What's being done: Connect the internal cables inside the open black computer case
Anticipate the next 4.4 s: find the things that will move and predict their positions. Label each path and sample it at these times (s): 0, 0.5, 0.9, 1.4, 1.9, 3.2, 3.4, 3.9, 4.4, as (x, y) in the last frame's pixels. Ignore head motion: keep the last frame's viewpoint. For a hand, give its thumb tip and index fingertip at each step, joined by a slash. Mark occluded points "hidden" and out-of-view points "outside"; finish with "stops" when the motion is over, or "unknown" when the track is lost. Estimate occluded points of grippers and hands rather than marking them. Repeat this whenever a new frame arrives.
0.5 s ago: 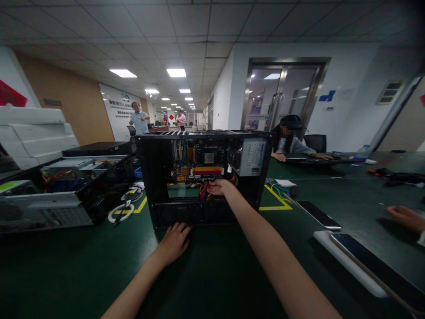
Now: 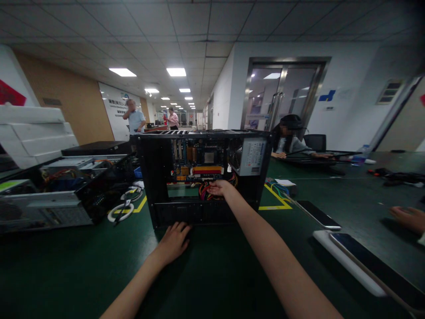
right hand: (211, 184)/(210, 184) (211, 184)/(210, 183) (211, 185)/(211, 183) (211, 184)/(211, 182) (212, 183)/(211, 182) (221, 189)/(217, 189) (217, 195)/(212, 194) (204, 202)/(202, 202) (203, 205)/(203, 205)

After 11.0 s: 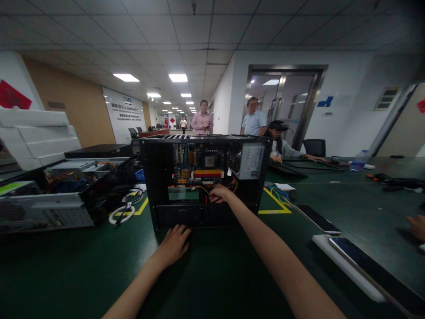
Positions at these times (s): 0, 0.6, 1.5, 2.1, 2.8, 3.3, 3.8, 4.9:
right hand: (209, 196)/(210, 195) (213, 206)/(210, 206) (206, 209)/(207, 209) (204, 205)/(206, 206) (209, 187)/(210, 186) stops

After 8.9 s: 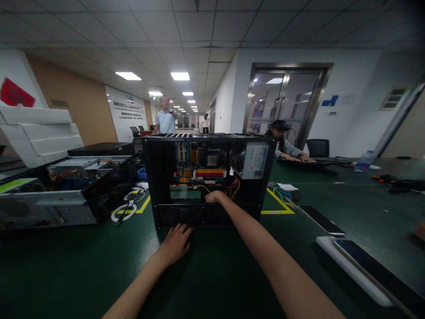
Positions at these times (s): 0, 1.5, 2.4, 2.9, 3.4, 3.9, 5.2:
right hand: (207, 208)/(208, 211) (214, 188)/(213, 187) (214, 186)/(214, 185) (213, 186)/(213, 186) (213, 186)/(213, 185) (211, 187)/(211, 188) (212, 197)/(208, 198)

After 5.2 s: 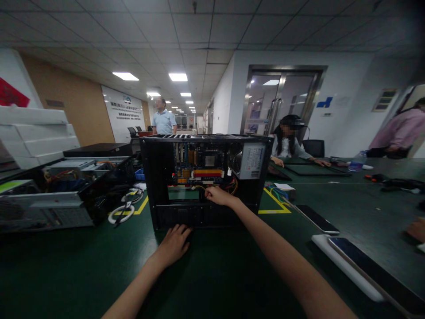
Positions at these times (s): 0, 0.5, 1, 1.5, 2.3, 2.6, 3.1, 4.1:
right hand: (210, 198)/(206, 199) (204, 205)/(204, 204) (204, 209)/(206, 212) (206, 209)/(207, 211) (208, 189)/(207, 187) (209, 182)/(207, 186) unknown

